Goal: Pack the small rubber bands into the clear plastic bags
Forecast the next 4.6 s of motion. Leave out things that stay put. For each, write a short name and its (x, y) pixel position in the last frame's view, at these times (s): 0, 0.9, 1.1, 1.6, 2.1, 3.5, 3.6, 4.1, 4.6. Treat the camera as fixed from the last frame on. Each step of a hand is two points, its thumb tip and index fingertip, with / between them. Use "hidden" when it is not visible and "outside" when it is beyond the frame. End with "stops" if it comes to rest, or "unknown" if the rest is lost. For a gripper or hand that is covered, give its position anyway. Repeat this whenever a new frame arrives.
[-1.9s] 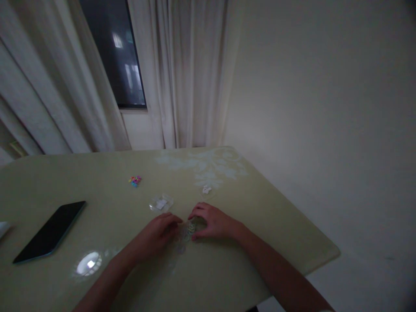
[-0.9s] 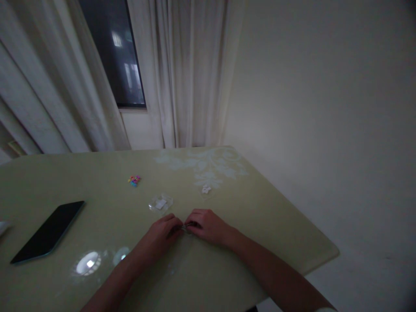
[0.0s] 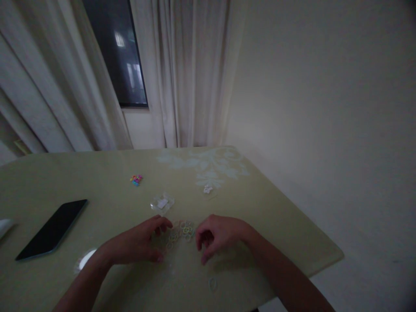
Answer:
clear plastic bag with white label: (162, 204) (162, 204) (162, 204) (171, 205) (184, 215) stops
single pale rubber band: (213, 284) (198, 258) (192, 235) hidden hidden hidden hidden hidden hidden
left hand: (161, 254)/(172, 231) (183, 230)/(188, 231) (178, 222)/(181, 220) (167, 212)/(169, 211) (177, 225)/(180, 228) (180, 230)/(183, 231) (179, 227)/(181, 229) (182, 226)/(182, 227) (157, 245)/(163, 242)
right hand: (201, 264)/(199, 252) (204, 276)/(204, 271) (195, 239)/(192, 235) (187, 245)/(182, 230) (196, 245)/(190, 235) (207, 232)/(201, 232) (206, 234)/(200, 233) (183, 233)/(184, 227) (184, 236)/(184, 235)

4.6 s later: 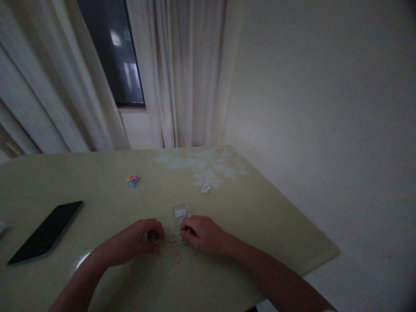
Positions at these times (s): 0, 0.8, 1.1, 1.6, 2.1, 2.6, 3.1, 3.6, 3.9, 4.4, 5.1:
bunch of yellow rubber bands: (181, 231) (182, 229) (182, 227) (180, 225) (181, 226) (182, 226) (182, 226) (182, 227) (181, 224) (183, 220) (185, 219)
left hand: (154, 246)/(161, 243) (149, 246)/(148, 250) (172, 230)/(169, 234) (178, 226)/(180, 225) (161, 234)/(163, 237) (156, 234)/(156, 237) (161, 245)/(164, 247) (173, 232)/(171, 237) (179, 226)/(179, 225) (181, 222)/(183, 221) (169, 235)/(172, 244)
right hand: (182, 236)/(182, 235) (182, 231)/(183, 232) (182, 230)/(183, 231) (180, 229)/(180, 230) (181, 228)/(183, 229) (182, 229)/(183, 229) (181, 230)/(183, 229) (181, 230)/(183, 229) (181, 228)/(183, 227) (180, 228)/(183, 225) (181, 225)/(186, 222)

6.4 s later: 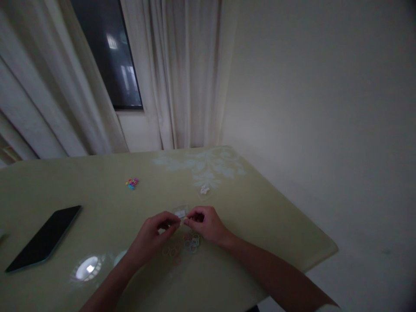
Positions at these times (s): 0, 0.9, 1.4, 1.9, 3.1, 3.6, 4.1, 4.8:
left hand: (178, 223)/(179, 225) (171, 231)/(177, 237) (168, 238)/(169, 240) (165, 236)/(167, 240) (180, 222)/(181, 220) (181, 222)/(184, 219) (181, 222)/(184, 218) (180, 223)/(188, 216)

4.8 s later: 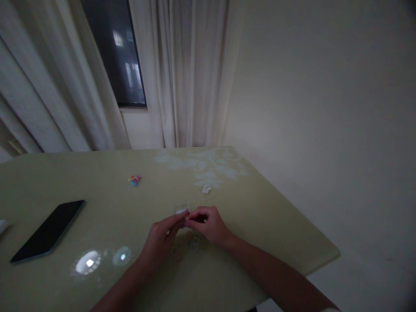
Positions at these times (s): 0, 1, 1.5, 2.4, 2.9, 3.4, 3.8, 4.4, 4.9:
bunch of yellow rubber bands: (187, 218) (187, 219) (181, 204) (178, 208) stops
bunch of pale peach rubber bands: hidden hidden hidden hidden hidden (199, 226) (197, 222) (195, 220) (193, 221)
left hand: (181, 221)/(190, 214) (187, 222)/(189, 220) (176, 222)/(174, 198) (176, 218)/(176, 219) (185, 234)/(186, 237) (183, 232)/(184, 237) (185, 235)/(189, 239) (180, 235)/(184, 238) (180, 236)/(181, 244)
right hand: (183, 224)/(186, 222) (185, 223)/(187, 221) (182, 206)/(182, 205) (194, 214)/(193, 214) (198, 237)/(197, 236) (201, 229)/(201, 227) (199, 225)/(197, 224) (195, 223)/(194, 221) (194, 224)/(193, 221)

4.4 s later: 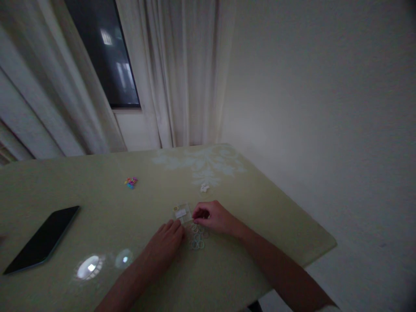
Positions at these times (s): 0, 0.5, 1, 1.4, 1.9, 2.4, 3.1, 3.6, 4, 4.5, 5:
bunch of pale peach rubber bands: (194, 219) (192, 220) (188, 221) (186, 222) (186, 220) (182, 206) (175, 204) hidden hidden hidden hidden
bunch of pale blue rubber bands: hidden hidden hidden hidden hidden hidden hidden hidden hidden (196, 220) (182, 223)
left hand: (180, 235)/(184, 237) (179, 236)/(181, 244) (183, 226)/(185, 228) (183, 224)/(185, 224) (184, 223)/(186, 222) (175, 218)/(171, 199) (173, 222)/(172, 205) (157, 234)/(161, 237) (160, 238)/(161, 242) (168, 220)/(167, 220) (181, 224)/(186, 222)
right hand: (194, 222)/(193, 220) (193, 224)/(192, 221) (188, 225)/(188, 221) (187, 226)/(187, 222) (184, 228)/(186, 221) (182, 208)/(182, 207) (179, 204)/(178, 206) (204, 240)/(202, 239) (203, 247)/(201, 246) (196, 221)/(197, 219) (183, 228)/(185, 226)

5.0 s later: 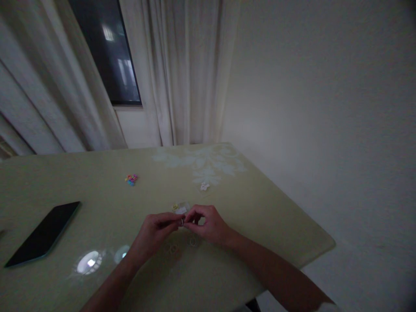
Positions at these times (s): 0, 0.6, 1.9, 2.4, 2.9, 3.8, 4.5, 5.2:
bunch of pale blue rubber bands: (182, 221) (180, 219) (186, 222) (185, 219) (184, 203) hidden hidden hidden
bunch of whitish rubber bands: hidden hidden hidden hidden hidden (181, 222) (189, 222) (185, 219)
left hand: (181, 222)/(186, 220) (181, 219)/(182, 218) (184, 223)/(186, 221) (187, 221)/(187, 220) (160, 223)/(162, 225) (180, 223)/(182, 222) (188, 225)/(190, 221) (183, 218)/(181, 218)
right hand: (183, 226)/(185, 224) (193, 215)/(194, 214) (184, 222)/(186, 223) (183, 224)/(185, 221) (185, 202)/(185, 201) (210, 220)/(207, 220) (191, 226)/(192, 224) (203, 229)/(201, 227)

